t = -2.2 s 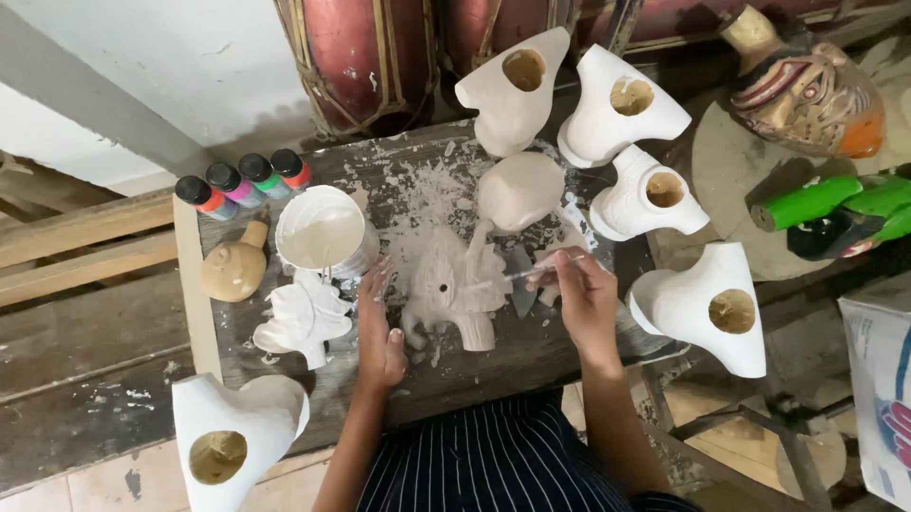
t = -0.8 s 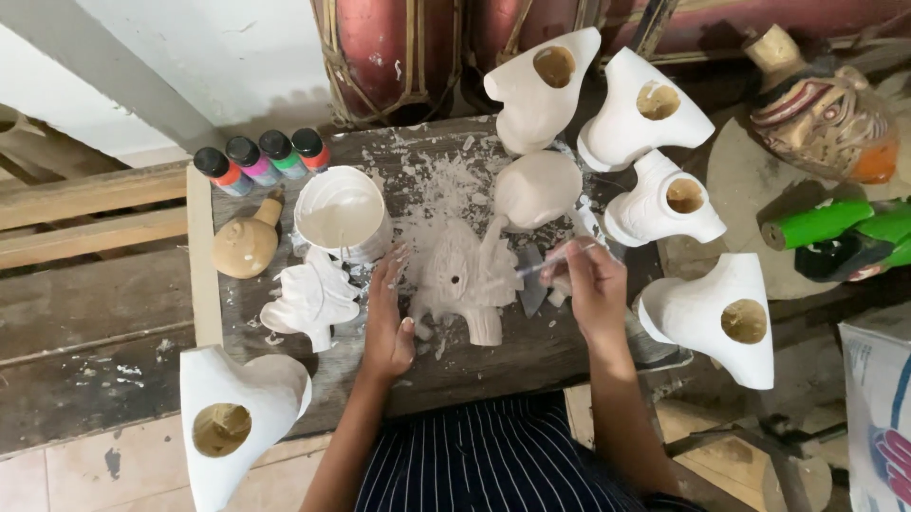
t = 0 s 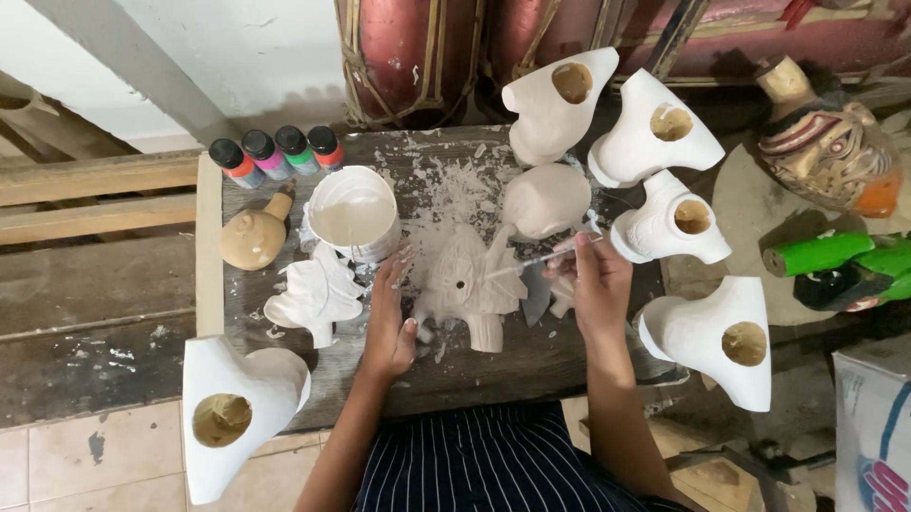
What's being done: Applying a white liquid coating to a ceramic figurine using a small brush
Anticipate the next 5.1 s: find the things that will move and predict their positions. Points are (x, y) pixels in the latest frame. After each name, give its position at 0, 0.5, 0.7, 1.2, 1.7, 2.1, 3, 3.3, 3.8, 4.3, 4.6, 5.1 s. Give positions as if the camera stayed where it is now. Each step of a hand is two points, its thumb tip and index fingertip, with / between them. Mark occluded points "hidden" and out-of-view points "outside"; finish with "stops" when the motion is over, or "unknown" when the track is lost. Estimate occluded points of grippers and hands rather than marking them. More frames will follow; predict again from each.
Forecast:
small thin paintbrush: (542, 259) (533, 230) (525, 231) (512, 221) (502, 257) (503, 243) (491, 278) (490, 279) (495, 256) (492, 252) (489, 253) (487, 263)
right hand: (586, 238)/(565, 250) (579, 218)/(560, 223) (565, 216)/(545, 224) (536, 206)/(522, 217) (520, 229)/(509, 248) (519, 226)/(505, 241) (513, 250)/(507, 258) (507, 247)/(500, 255) (501, 243)/(495, 254) (504, 238)/(489, 248) (496, 239)/(488, 252) (488, 248)/(481, 259)

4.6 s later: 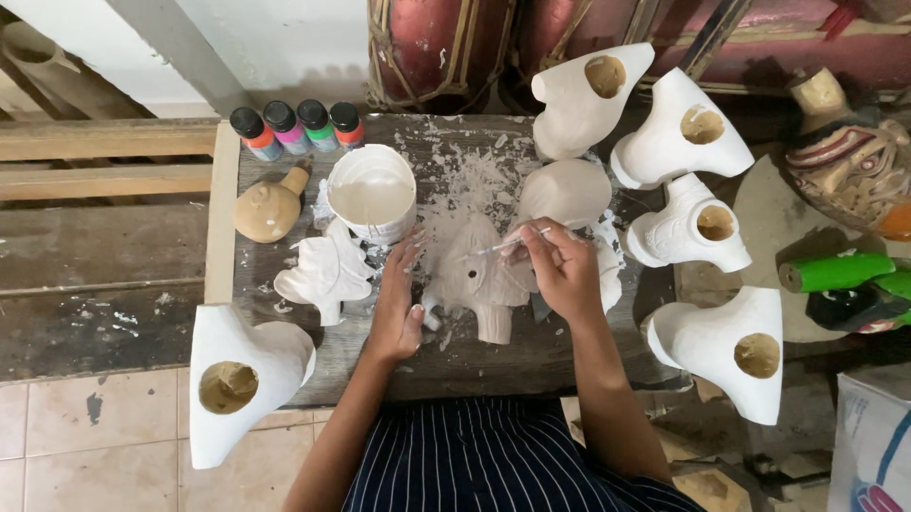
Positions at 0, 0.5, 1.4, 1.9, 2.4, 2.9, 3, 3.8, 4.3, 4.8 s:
small thin paintbrush: (507, 245) (504, 255) (523, 259) (530, 246) (534, 242) (530, 237) (540, 220) (557, 236) (560, 248) (562, 247)
right hand: (516, 231)/(506, 244) (507, 239)/(498, 250) (547, 238)/(528, 253) (558, 231)/(535, 242) (563, 223)/(543, 233) (568, 214)/(551, 225) (581, 204)/(557, 216) (590, 215)/(575, 227) (599, 224)/(581, 237) (608, 235)/(590, 244)

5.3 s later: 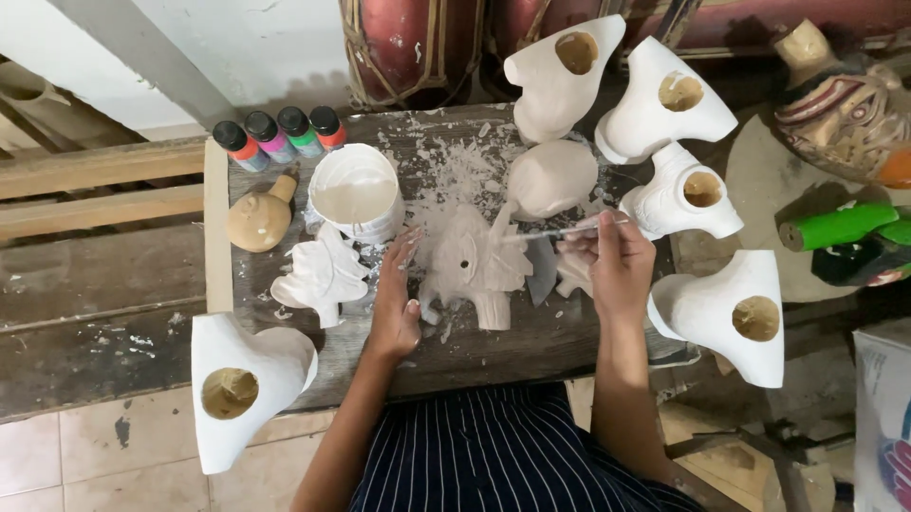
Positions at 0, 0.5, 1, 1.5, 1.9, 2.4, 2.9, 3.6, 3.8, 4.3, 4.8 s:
small thin paintbrush: (564, 230) (569, 224) (574, 220) (573, 217) (559, 234) (543, 216) (534, 208) (522, 202) (521, 193) (514, 199) (513, 212)
right hand: (607, 214)/(589, 227) (616, 210)/(593, 222) (622, 210)/(598, 219) (619, 205)/(598, 216) (605, 206)/(588, 224) (590, 194)/(575, 204) (581, 180)/(566, 193) (562, 177)/(543, 191) (558, 174)/(542, 184) (549, 178)/(534, 189) (526, 185)/(514, 201)

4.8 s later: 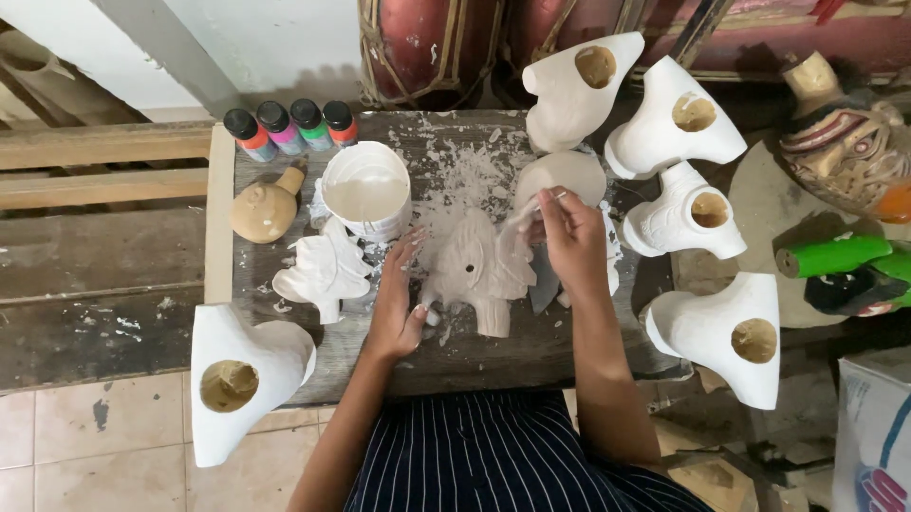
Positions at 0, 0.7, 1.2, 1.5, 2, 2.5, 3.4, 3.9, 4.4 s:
small thin paintbrush: (524, 220) (512, 241) (501, 257) (509, 236) (506, 247) (485, 273) (553, 281) (565, 304) (556, 305)
right hand: (539, 194)/(525, 209) (535, 212)/(518, 231) (526, 221)/(512, 241) (520, 218)/(505, 229) (516, 229)/(500, 239) (497, 250)/(491, 261) (597, 262)/(571, 273) (605, 280)/(582, 300) (590, 281)/(566, 301)

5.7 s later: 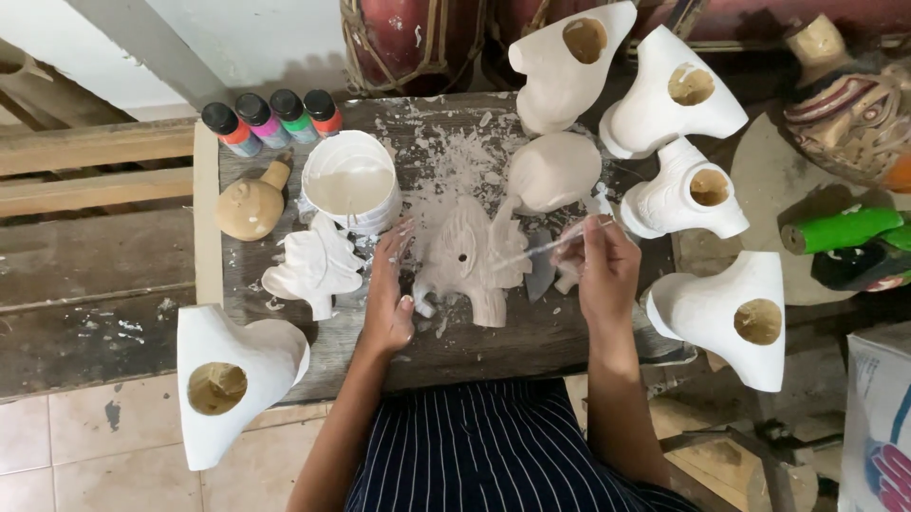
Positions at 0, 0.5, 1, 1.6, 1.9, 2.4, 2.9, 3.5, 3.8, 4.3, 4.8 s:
small thin paintbrush: (552, 245) (560, 248) (564, 253) (581, 244) (578, 252) (583, 235) (588, 235) (569, 235) (541, 245) (534, 245) (532, 249)
left hand: (409, 301)/(412, 233) (412, 302)/(413, 234) (415, 300)/(412, 234) (411, 301)/(415, 233) (410, 300)/(414, 233) (409, 299)/(414, 234) (410, 299)/(414, 238) (412, 301)/(415, 231) (413, 303)/(414, 233) (479, 347)/(432, 242) (481, 331)/(430, 248)
right hand: (597, 222)/(576, 240) (606, 219)/(580, 237) (610, 216)/(585, 240) (628, 219)/(600, 234) (630, 220)/(603, 236) (638, 219)/(612, 232) (642, 220)/(614, 235) (628, 221)/(603, 230) (589, 219)/(565, 234) (585, 223)/(561, 236) (575, 225)/(552, 241)

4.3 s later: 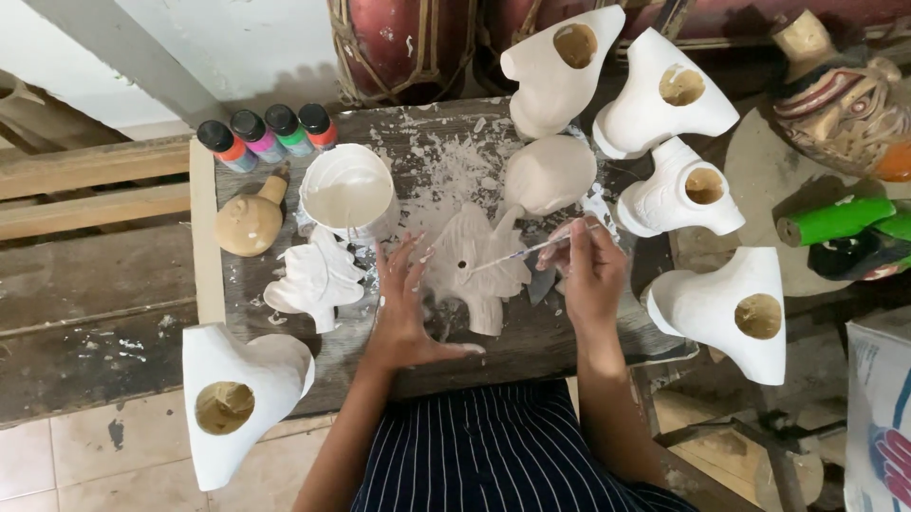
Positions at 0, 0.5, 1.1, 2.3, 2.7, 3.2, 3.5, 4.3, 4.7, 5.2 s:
small thin paintbrush: (534, 249) (532, 254) (521, 218) (509, 217) (504, 214) (512, 227) (517, 203) (532, 217) stops
right hand: (584, 225)/(560, 239) (574, 228)/(552, 245) (552, 201)/(529, 216) (523, 198)/(509, 222) (528, 194)/(514, 223) (533, 194)/(517, 220) (561, 189)/(535, 207) (583, 188)/(564, 203) (577, 186)/(559, 199) (576, 184)/(560, 200)

